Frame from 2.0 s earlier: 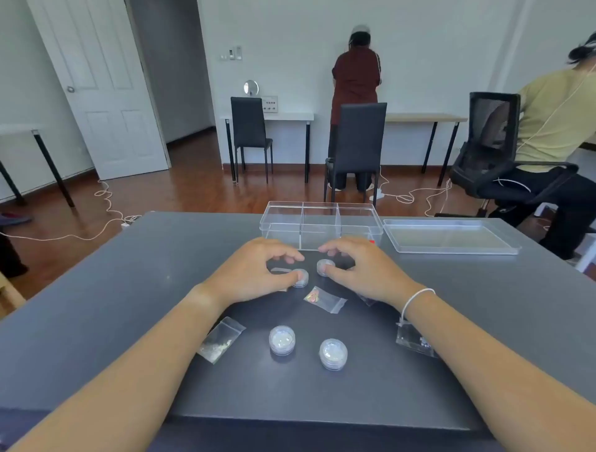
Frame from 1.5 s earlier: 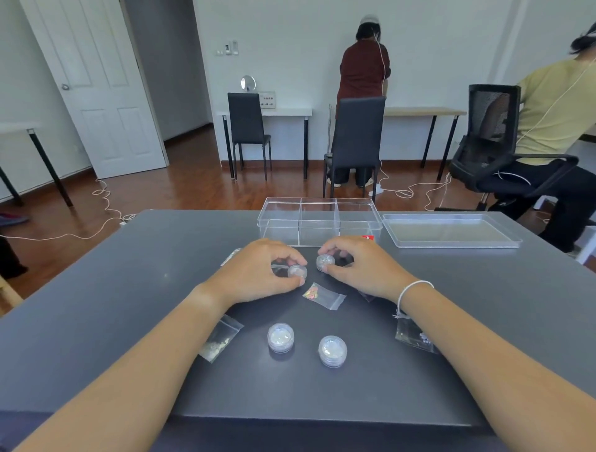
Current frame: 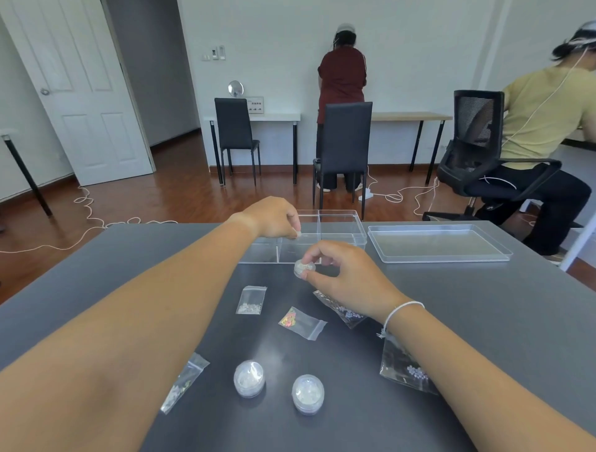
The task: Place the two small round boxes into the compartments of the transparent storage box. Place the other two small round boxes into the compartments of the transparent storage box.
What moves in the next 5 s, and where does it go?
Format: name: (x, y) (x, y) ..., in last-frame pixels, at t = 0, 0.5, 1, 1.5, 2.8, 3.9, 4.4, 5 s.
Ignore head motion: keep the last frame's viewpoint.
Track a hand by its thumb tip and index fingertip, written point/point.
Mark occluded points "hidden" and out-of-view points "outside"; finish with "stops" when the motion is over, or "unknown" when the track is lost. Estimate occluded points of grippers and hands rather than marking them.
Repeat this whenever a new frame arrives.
small round clear box: (304, 269) (309, 265) (311, 250) (305, 224) (306, 234) stops
small round clear box: (250, 378) (250, 378) (250, 378) (250, 378) (250, 378) (250, 378) (250, 376) (256, 299)
small round clear box: (308, 393) (308, 393) (308, 393) (308, 393) (308, 393) (308, 393) (309, 391) (318, 326)
left hand: (299, 237)/(299, 234) (288, 216)/(292, 208) (245, 237)/(248, 220) (241, 238)/(247, 223) (242, 237)/(248, 229) (257, 348)/(266, 326) (262, 400)/(272, 371) (266, 310)/(273, 293)
right hand: (297, 270)/(302, 269) (302, 266)/(308, 267) (307, 251)/(311, 252) (299, 223)/(303, 223) (302, 217)/(297, 222) (292, 400)/(286, 378) (291, 413)/(286, 385) (308, 335)/(305, 323)

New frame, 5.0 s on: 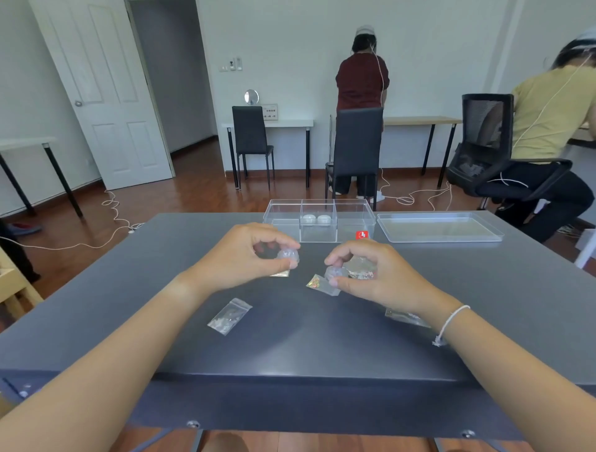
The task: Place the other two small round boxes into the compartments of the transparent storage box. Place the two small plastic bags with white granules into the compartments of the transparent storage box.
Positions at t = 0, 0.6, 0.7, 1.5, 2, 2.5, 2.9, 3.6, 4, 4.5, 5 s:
small round clear box: (288, 258) (309, 204) (310, 207) (309, 226) stops
small round clear box: (336, 275) (339, 204) (339, 202) (333, 204) (322, 214) (322, 220) (323, 223) stops
left hand: (297, 264)/(302, 250) (316, 206)/(318, 203) (317, 208)/(318, 207) (315, 214)/(317, 212) (273, 216)/(277, 208) (270, 220)/(275, 215) (271, 220)/(276, 216) (270, 221)/(275, 214) (260, 228)/(265, 217) (253, 249)/(256, 241) (248, 255)/(256, 248)
right hand: (329, 281)/(327, 269) (333, 204)/(339, 203) (334, 200)/(338, 201) (328, 201)/(333, 203) (318, 213)/(320, 212) (320, 223)/(319, 221) (321, 223)/(319, 221) (315, 214)/(313, 215) (296, 249)/(291, 247) (277, 267)/(277, 257) (275, 269)/(277, 260)

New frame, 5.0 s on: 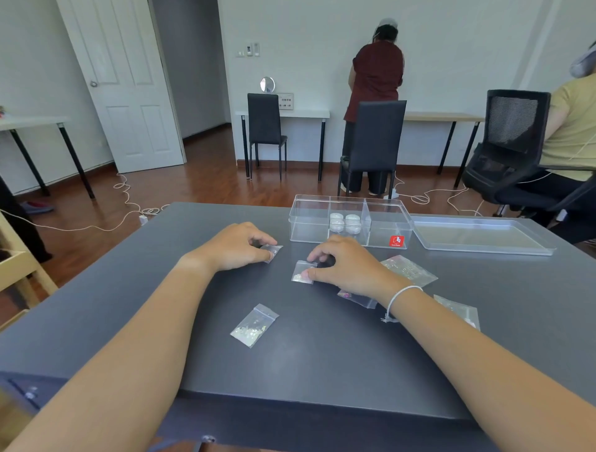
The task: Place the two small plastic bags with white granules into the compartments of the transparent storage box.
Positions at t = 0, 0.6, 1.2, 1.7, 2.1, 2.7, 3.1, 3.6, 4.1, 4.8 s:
small bag of silvery-white granules: (271, 252) (269, 243) (271, 243) (275, 236) (288, 201) (301, 211) (303, 218) (304, 227) (304, 232) (304, 232)
small bag of white granules: (304, 272) (310, 270) (316, 262) (318, 256) (318, 252) (323, 246) (326, 243) (328, 243) (328, 236) (318, 204)
left hand: (271, 254)/(279, 248) (272, 245)/(274, 238) (276, 233)/(284, 227) (276, 230)/(280, 224) (288, 196)/(286, 189) (303, 204)/(305, 199) (304, 208)/(310, 207) (302, 207)/(312, 214) (295, 214)/(300, 207) (294, 215)/(297, 207)
right hand: (302, 273)/(304, 263) (310, 269)/(311, 265) (314, 261)/(307, 249) (319, 253)/(304, 244) (320, 250)/(310, 241) (328, 240)/(315, 232) (332, 237)/(318, 228) (333, 236)/(319, 227) (336, 232)/(325, 219) (323, 191)/(313, 199)

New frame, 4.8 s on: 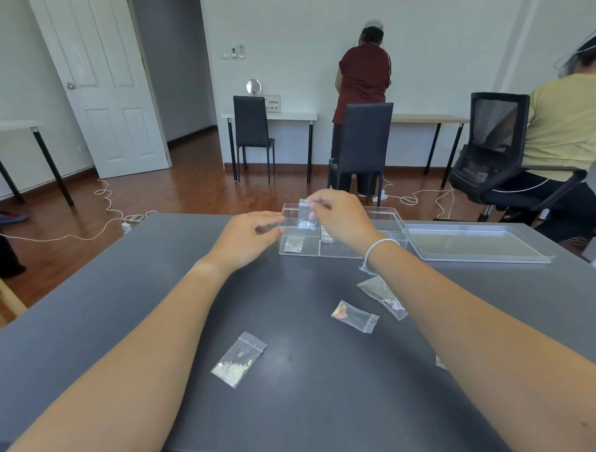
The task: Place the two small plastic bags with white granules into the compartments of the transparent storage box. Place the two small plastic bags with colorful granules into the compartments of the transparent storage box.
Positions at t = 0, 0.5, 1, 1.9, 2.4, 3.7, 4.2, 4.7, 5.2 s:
small bag of white granules: (307, 214) (307, 236) (310, 247) stops
small bag of pale iridescent granules: (238, 360) (238, 360) (238, 360) (238, 360) (239, 359) (253, 328) (287, 235) (295, 213) (293, 235)
small bag of orange and pink granules: (355, 317) (355, 317) (355, 317) (355, 317) (355, 318) (364, 299) (349, 273) (333, 247) (324, 233)
left hand: (282, 227)/(285, 217) (281, 228)/(285, 217) (280, 229)/(285, 219) (270, 299)/(278, 295) (256, 348)/(266, 338) (261, 319)/(262, 317) (288, 223)/(298, 225) (292, 202)/(302, 204) (285, 219)/(301, 217)
right hand: (312, 201)/(302, 209) (307, 215)/(298, 223) (320, 210)/(308, 212) (347, 325)/(350, 313) (362, 327)/(358, 327) (372, 278)/(373, 292) (358, 250)/(357, 263) (350, 237)/(333, 234) (339, 223)/(320, 213)

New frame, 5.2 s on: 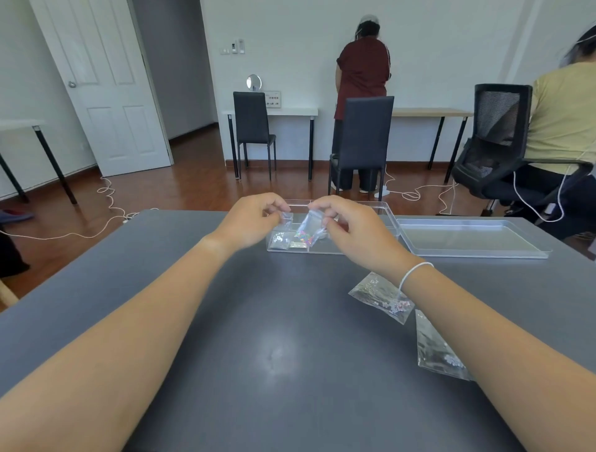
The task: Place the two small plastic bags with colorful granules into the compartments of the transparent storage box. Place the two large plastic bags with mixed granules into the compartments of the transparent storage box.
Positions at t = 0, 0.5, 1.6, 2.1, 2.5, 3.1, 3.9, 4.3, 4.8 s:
small bag of orange and pink granules: (311, 228) (309, 213) (295, 218) (295, 241) stops
large bag of multicolored granules: (384, 295) (384, 295) (384, 295) (384, 295) (384, 295) (384, 295) (384, 295) (380, 289) (366, 286)
left hand: (274, 214)/(289, 212) (274, 212)/(283, 213) (272, 220)/(279, 216) (272, 220)/(278, 215) (273, 220)/(280, 215) (332, 226)/(342, 219) (388, 294)/(373, 281) (374, 292)/(355, 283) (357, 286)/(354, 264)
right hand: (326, 218)/(307, 208) (323, 203)/(303, 192) (310, 206)/(292, 202) (307, 205)/(289, 207) (342, 217)/(326, 218) (407, 272)/(401, 275) (415, 329)/(413, 311) (414, 324)/(409, 311) (419, 319)/(410, 315)

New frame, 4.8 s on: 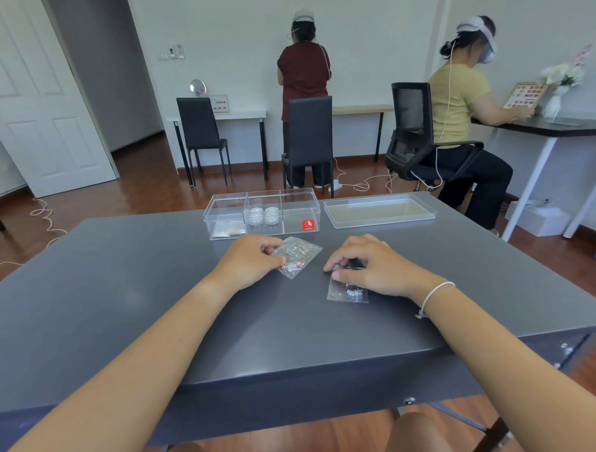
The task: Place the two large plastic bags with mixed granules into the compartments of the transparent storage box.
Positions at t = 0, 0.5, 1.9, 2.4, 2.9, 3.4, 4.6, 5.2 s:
large bag of multicolored granules: (294, 256) (291, 253) (295, 246) (292, 245) (292, 245) (293, 240) (282, 191) (287, 204)
large bag of white and lilac granules: (348, 285) (348, 283) (348, 278) (346, 276) (350, 278) (348, 270) (332, 215) (315, 176)
left hand: (285, 257)/(283, 240) (279, 256)/(277, 232) (283, 246)/(277, 243) (282, 244)/(278, 242) (282, 245)/(280, 243) (282, 240)/(280, 237) (269, 187)/(270, 188) (274, 191)/(265, 196)
right hand: (328, 271)/(321, 270) (331, 281)/(319, 265) (334, 274)/(327, 273) (332, 285)/(320, 275) (333, 281)/(331, 280) (329, 263)/(334, 262) (335, 199)/(319, 191) (325, 166)/(322, 159)

